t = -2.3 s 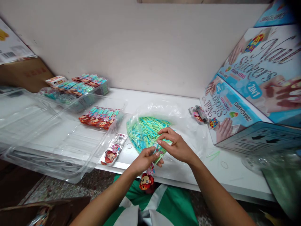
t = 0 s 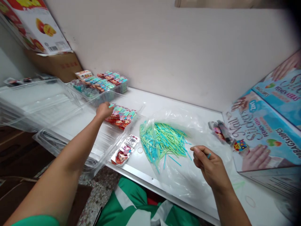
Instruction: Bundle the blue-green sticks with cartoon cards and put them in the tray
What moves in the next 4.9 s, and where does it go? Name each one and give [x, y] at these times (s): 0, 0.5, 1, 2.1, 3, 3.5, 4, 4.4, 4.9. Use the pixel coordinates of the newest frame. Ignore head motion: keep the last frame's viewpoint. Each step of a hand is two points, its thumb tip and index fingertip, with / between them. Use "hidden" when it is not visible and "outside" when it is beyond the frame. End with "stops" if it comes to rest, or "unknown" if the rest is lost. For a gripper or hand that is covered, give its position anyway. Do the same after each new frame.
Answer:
red-haired cartoon card packet: [126, 150] [126, 150] [126, 150] [126, 150] [130, 143] [153, 164] [158, 170] [160, 173] [157, 170]
small bunch of blue-green sticks: [207, 156] [201, 158] [195, 155] [189, 157] [181, 171] [166, 163] [184, 155] [175, 137] [184, 139]
left hand: [115, 108]/[111, 106] [117, 127]/[114, 129] [123, 130]/[121, 130] [111, 104]/[111, 104] [132, 146]/[131, 146] [155, 153]/[151, 153] [168, 159]/[166, 159] [169, 161]/[167, 163] [167, 159]/[166, 160]
right hand: [196, 149]/[192, 150] [190, 152]/[187, 153] [186, 152]/[182, 151] [183, 153]/[178, 155] [175, 169]/[172, 171] [161, 164]/[158, 164] [179, 155]/[177, 158] [173, 136]/[174, 134] [180, 139]/[181, 143]

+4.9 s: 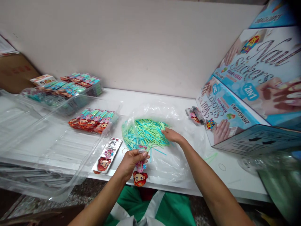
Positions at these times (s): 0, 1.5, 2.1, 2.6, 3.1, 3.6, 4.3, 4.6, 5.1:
red-haired cartoon card packet: [141, 168] [145, 168] [146, 168] [144, 168] [145, 168] [143, 165] [146, 160] [149, 164] [145, 185]
small bunch of blue-green sticks: [165, 131] [174, 138] [169, 137] [171, 134] [175, 140] [161, 142] [153, 154] [153, 157] [154, 163]
left hand: [147, 154]/[148, 155] [151, 154]/[152, 156] [152, 154]/[153, 156] [151, 154]/[152, 156] [151, 154]/[152, 156] [154, 155]/[152, 157] [152, 159]/[153, 157] [156, 164]/[157, 162] [162, 166]/[161, 169]
right hand: [161, 131]/[163, 135] [172, 139]/[170, 138] [169, 139]/[170, 140] [170, 135]/[170, 138] [174, 139]/[171, 141] [161, 148]/[164, 149] [158, 162]/[150, 152] [160, 164]/[148, 150] [151, 158]/[143, 143]

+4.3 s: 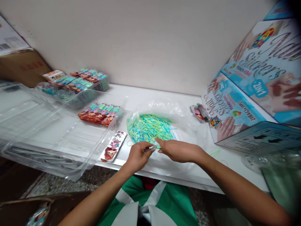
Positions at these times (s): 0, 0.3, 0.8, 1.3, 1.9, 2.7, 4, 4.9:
red-haired cartoon card packet: [150, 150] [152, 154] [148, 171] [151, 167] [152, 169] [153, 170] [151, 170] [151, 161]
small bunch of blue-green sticks: [157, 145] [156, 148] [156, 153] [154, 145] [155, 144] [156, 146] [156, 153] [156, 148]
left hand: [155, 149]/[156, 148] [159, 154]/[159, 152] [165, 155]/[163, 158] [158, 148]/[158, 152] [159, 148]/[160, 151] [158, 149]/[160, 152] [159, 149]/[161, 151] [156, 149]/[156, 152]
right hand: [160, 152]/[154, 143] [162, 154]/[152, 142] [154, 148]/[147, 135] [158, 142]/[157, 144] [160, 142]/[157, 143] [161, 144]/[158, 144] [160, 146]/[158, 146] [163, 131]/[158, 132]

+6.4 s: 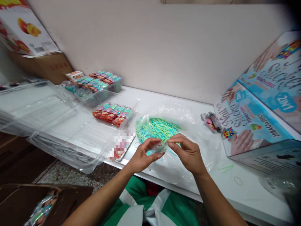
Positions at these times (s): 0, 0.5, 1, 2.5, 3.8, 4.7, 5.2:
red-haired cartoon card packet: [159, 148] [114, 104] [102, 109] hidden hidden hidden hidden
red-haired cartoon card packet: [122, 146] [122, 146] [122, 146] [128, 138] [152, 162] [154, 160] [157, 159]
small bunch of blue-green sticks: [161, 147] [117, 99] hidden hidden hidden hidden hidden
small bunch of blue-green sticks: hidden hidden hidden hidden [177, 135] [183, 136] [181, 137]
left hand: [162, 156]/[162, 144] [116, 104]/[113, 96] [122, 112]/[122, 112] [132, 138]/[130, 144] [155, 148]/[155, 152] [158, 148]/[158, 151] [162, 150]/[161, 151]
right hand: [169, 145]/[167, 144] [183, 136]/[180, 135] [180, 141]/[178, 141] [159, 153]/[157, 147] [174, 135]/[175, 133] [181, 137]/[180, 137] [179, 138]/[178, 141]

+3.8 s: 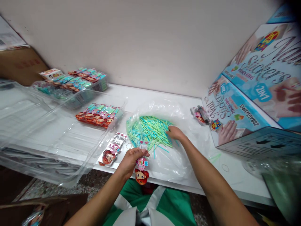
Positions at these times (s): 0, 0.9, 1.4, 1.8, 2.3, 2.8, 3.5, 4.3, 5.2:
red-haired cartoon card packet: [142, 164] [144, 162] [147, 161] [144, 160] [144, 154] [149, 160] [150, 169] [150, 161] [140, 163]
small bunch of blue-green sticks: [168, 131] [174, 133] [172, 134] [162, 142] [155, 150] [152, 154] [153, 151] [151, 146] [143, 150]
left hand: [146, 149]/[146, 153] [148, 149]/[149, 151] [152, 151]/[152, 151] [154, 152]/[152, 152] [148, 152]/[150, 154] [154, 162]/[153, 164] [156, 155]/[157, 158] [153, 149]/[154, 153] [142, 149]/[144, 154]
right hand: [165, 131]/[166, 129] [172, 134]/[171, 133] [170, 135]/[169, 138] [160, 146]/[163, 149] [158, 155]/[160, 157] [159, 165]/[148, 153] [158, 149]/[158, 151] [156, 144]/[157, 146] [143, 143]/[143, 145]

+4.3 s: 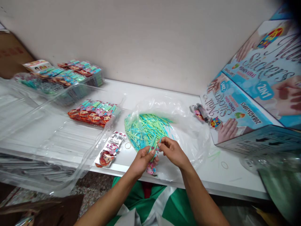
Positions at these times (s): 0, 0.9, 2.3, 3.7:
red-haired cartoon card packet: [153, 162] [142, 165] [166, 192] [165, 187]
small bunch of blue-green sticks: [153, 146] [145, 151] [168, 174] [169, 176]
left hand: [156, 150]/[157, 153] [144, 150]/[146, 155] [168, 173]/[169, 178] [170, 177]/[169, 175]
right hand: [159, 144]/[159, 146] [145, 143]/[145, 146] [169, 164]/[168, 165] [175, 164]/[170, 164]

